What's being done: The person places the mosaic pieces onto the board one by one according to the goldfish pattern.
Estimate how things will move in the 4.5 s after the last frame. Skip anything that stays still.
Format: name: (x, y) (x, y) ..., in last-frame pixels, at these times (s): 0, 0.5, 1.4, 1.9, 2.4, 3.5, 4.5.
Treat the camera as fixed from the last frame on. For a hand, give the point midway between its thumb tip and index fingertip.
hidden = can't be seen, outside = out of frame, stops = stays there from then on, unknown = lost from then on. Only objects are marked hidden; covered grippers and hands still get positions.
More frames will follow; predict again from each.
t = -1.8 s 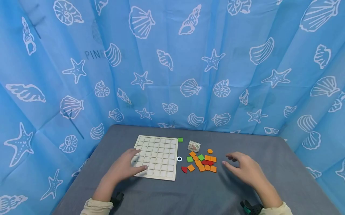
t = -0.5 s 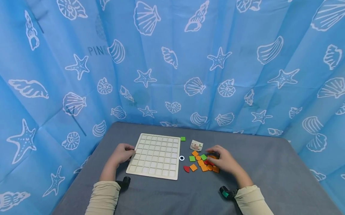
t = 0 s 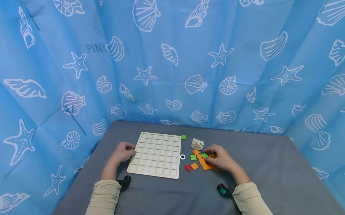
green square tile: (205, 156) (205, 156) (205, 156) (205, 156) (205, 154) (185, 148) (175, 148)
right hand: (208, 156) (208, 155) (208, 156) (207, 156) (208, 156) (187, 149) (178, 149)

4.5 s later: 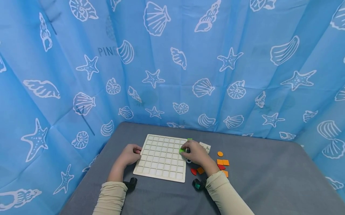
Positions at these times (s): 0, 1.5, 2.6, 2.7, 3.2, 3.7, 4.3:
green square tile: (199, 161) (199, 161) (199, 161) (199, 161) (199, 160) (198, 158) (183, 151)
right hand: (184, 152) (201, 160) (200, 163) (200, 163) (200, 161) (199, 160) (185, 152)

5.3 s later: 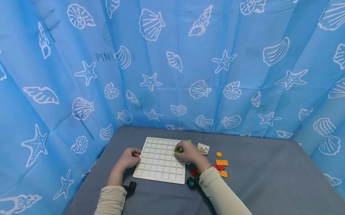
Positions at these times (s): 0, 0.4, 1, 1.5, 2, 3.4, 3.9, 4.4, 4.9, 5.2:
green square tile: (189, 142) (189, 142) (189, 142) (189, 142) hidden (188, 143) (183, 144) (176, 149) stops
right hand: (177, 153) (177, 152) (177, 152) (177, 153) (185, 146) (192, 143) (186, 144) (178, 149) stops

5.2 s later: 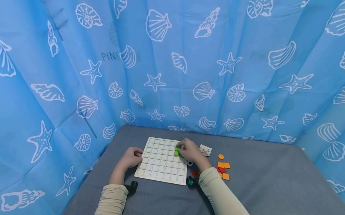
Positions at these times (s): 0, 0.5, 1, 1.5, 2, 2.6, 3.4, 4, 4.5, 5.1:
right hand: (180, 148) (180, 148) (185, 146) (198, 150) (219, 157) (229, 160) (230, 165) (230, 166) (230, 166) (227, 163)

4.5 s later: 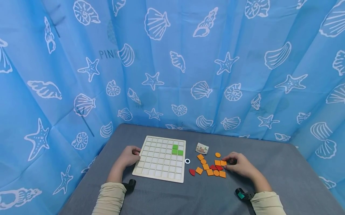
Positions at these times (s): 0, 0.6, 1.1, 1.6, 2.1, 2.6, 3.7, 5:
orange square tile: (223, 163) (221, 160) (203, 152) (178, 152) (170, 156) stops
right hand: (226, 164) (224, 161) (206, 154) (181, 154) (172, 157) (170, 157) (174, 155) (218, 164)

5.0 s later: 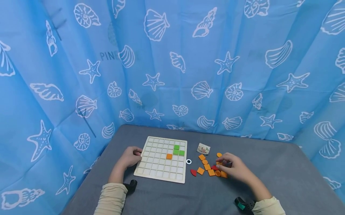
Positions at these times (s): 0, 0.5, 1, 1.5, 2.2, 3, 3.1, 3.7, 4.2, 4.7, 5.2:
orange square tile: (224, 174) (224, 174) (224, 174) (223, 174) (224, 174) (224, 174) (224, 174) (224, 174) (221, 172) (200, 164) (174, 160)
right hand: (219, 164) (222, 168) (225, 171) (225, 172) (225, 174) (225, 175) (225, 175) (225, 175) (222, 173) (202, 165) (174, 162)

